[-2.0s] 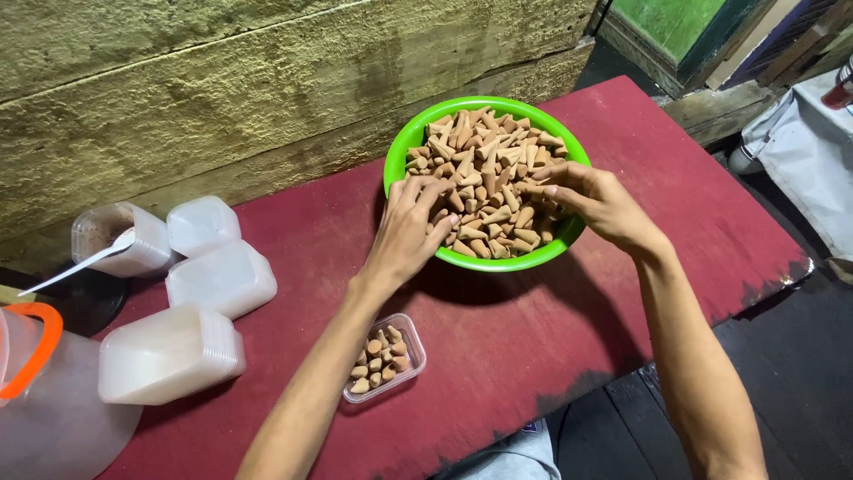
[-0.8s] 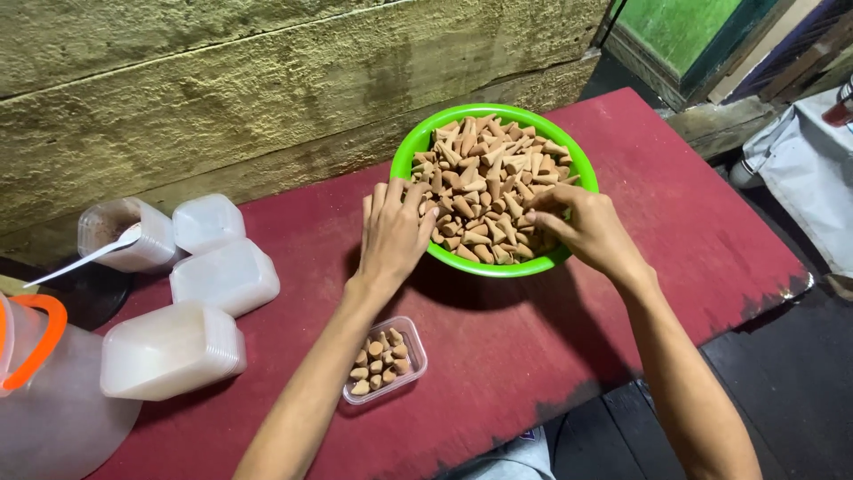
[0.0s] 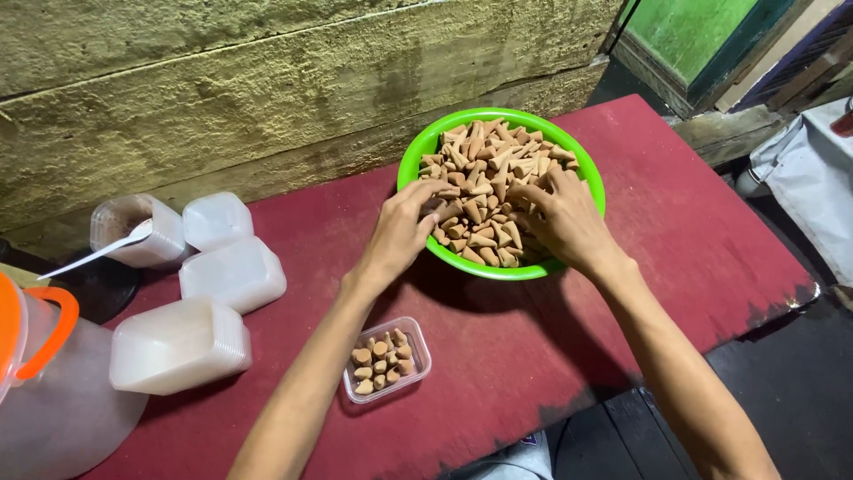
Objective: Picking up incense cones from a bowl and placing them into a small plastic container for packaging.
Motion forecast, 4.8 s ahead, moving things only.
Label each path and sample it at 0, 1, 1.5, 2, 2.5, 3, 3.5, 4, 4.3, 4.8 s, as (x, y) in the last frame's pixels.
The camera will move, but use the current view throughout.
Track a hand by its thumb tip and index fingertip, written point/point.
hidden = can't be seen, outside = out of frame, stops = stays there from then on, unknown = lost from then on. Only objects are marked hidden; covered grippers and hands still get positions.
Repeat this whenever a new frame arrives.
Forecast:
reddish-brown incense cone: hidden hidden hidden (401, 189) (390, 237) (380, 337) (389, 340) (392, 333) (390, 334) hidden
brown incense cone: hidden hidden hidden hidden (444, 238) (409, 335) hidden hidden hidden hidden
left hand: (434, 219)/(451, 191) (431, 222)/(441, 194) (415, 200)/(424, 176) (408, 202)/(404, 179) (394, 247)/(393, 218) (374, 350)/(385, 325) (392, 352)/(392, 334) (395, 346)/(386, 336) (383, 349)/(375, 340) (379, 353)/(372, 354)
right hand: (518, 219)/(514, 196) (532, 198)/(530, 176) (465, 233)/(458, 220) (437, 222)/(430, 208) (443, 235)/(432, 213) (417, 341)/(409, 331) (421, 340)/(423, 335) (423, 338)/(418, 332) (417, 337)/(420, 332) (411, 342)/(410, 338)

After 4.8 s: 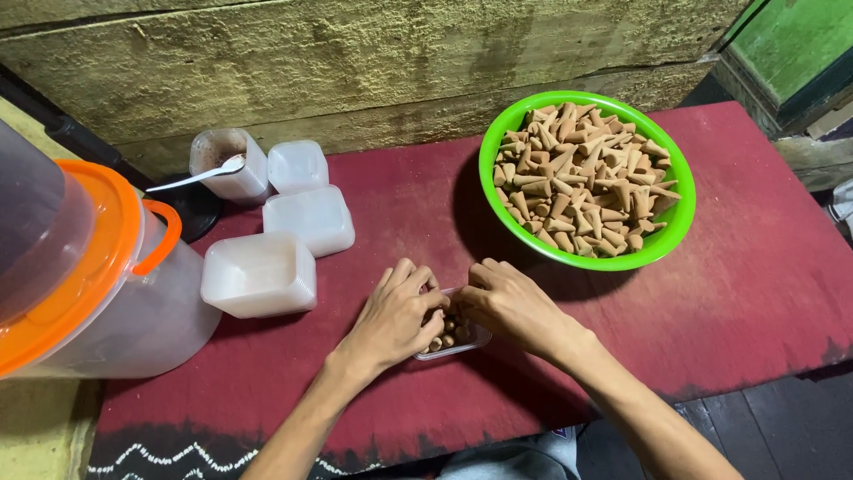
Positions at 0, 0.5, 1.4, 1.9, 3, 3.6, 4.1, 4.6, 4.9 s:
left hand: (439, 316)/(432, 315) (438, 316)/(432, 317) (434, 318)/(435, 316) (431, 311)/(439, 303) (400, 308)/(413, 299) (404, 296)/(414, 289) (506, 198)/(511, 179) (543, 212)/(533, 181) (529, 196)/(531, 177)
right hand: (471, 311)/(471, 306) (464, 306)/(473, 296) (459, 313)/(460, 306) (476, 304)/(485, 305) (468, 309)/(462, 300) (494, 292)/(482, 282) (561, 208)/(574, 179) (609, 204)/(621, 164) (554, 212)/(558, 186)

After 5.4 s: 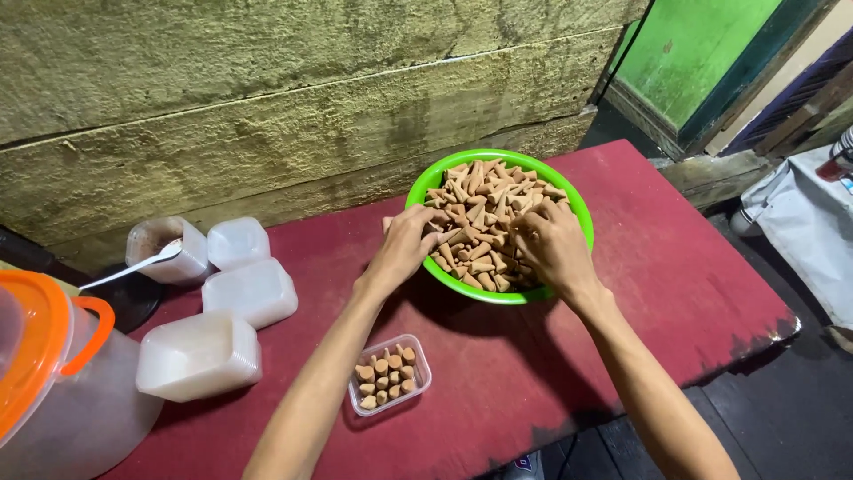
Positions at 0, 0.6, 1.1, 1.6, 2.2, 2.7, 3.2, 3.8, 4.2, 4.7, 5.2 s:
left hand: (441, 237)/(447, 222) (419, 225)/(428, 207) (462, 226)/(462, 207) (463, 229)/(464, 213) (479, 213)/(481, 191) (489, 239)/(492, 215) (517, 226)/(512, 213) (520, 244)/(515, 230) (494, 233)/(496, 223) (484, 249)/(489, 216) (528, 244)/(524, 225)
right hand: (515, 233)/(516, 229) (471, 221)/(475, 222) (544, 211)/(544, 202) (547, 215)/(554, 197) (537, 214)/(542, 201) (517, 252)/(520, 225) (554, 234)/(553, 226) (525, 247)/(528, 236) (528, 244)/(525, 232) (546, 226)/(551, 192) (556, 244)/(558, 228)

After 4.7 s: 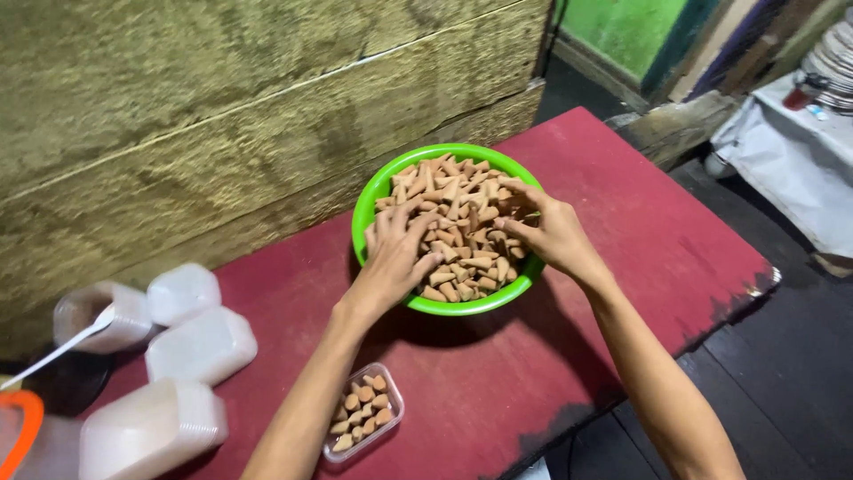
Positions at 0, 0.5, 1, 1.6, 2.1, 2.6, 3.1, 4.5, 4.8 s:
tan incense cone: hidden hidden hidden hidden hidden hidden hidden (498, 178) (485, 191)
left hand: (438, 258)/(438, 221) (485, 244)/(478, 223) (478, 236)/(483, 205) (421, 212)/(431, 188) (473, 168)/(476, 165) (465, 160)/(469, 149) (419, 194)/(429, 171) (399, 202)/(430, 187) (407, 203)/(411, 180)
right hand: (499, 224)/(500, 185) (517, 236)/(517, 219) (504, 238)/(487, 223) (519, 192)/(510, 169) (512, 216)/(508, 201) (526, 204)/(520, 196) (510, 207)/(512, 189) (511, 170)/(500, 170) (492, 185)/(481, 185)

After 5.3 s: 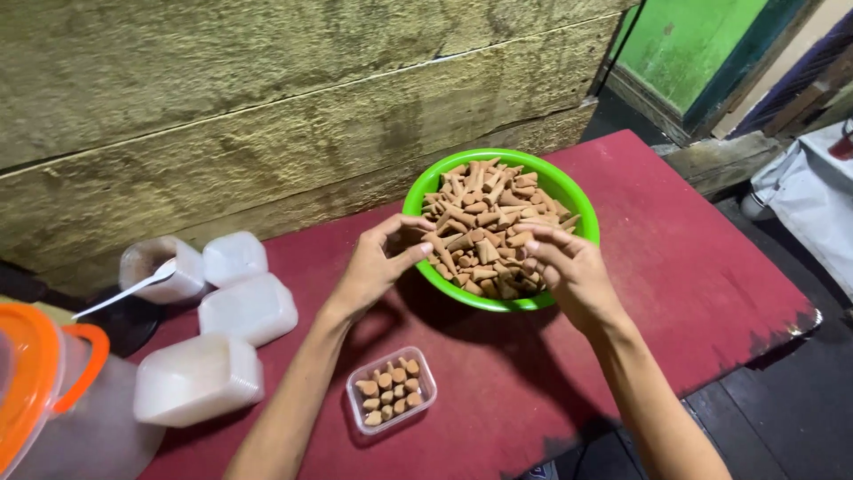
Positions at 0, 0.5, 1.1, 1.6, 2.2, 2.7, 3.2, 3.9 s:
brown incense cone: (431, 239) (377, 340) (371, 396) hidden hidden hidden hidden hidden
tan incense cone: (520, 239) (425, 345) (392, 390) hidden hidden hidden hidden hidden
left hand: (434, 246)/(433, 222) (375, 349)/(374, 324) (373, 416)/(372, 392) (375, 415)/(372, 414) (363, 416)/(368, 412) (369, 415)/(376, 402) (366, 422)/(374, 411) (348, 425)/(359, 410)
right hand: (527, 245)/(521, 229) (429, 356)/(419, 326) (396, 410)/(388, 391) (401, 411)/(406, 403) (396, 409)/(398, 406) (398, 409)/(390, 401) (391, 413)/(381, 401) (368, 425)/(369, 413)

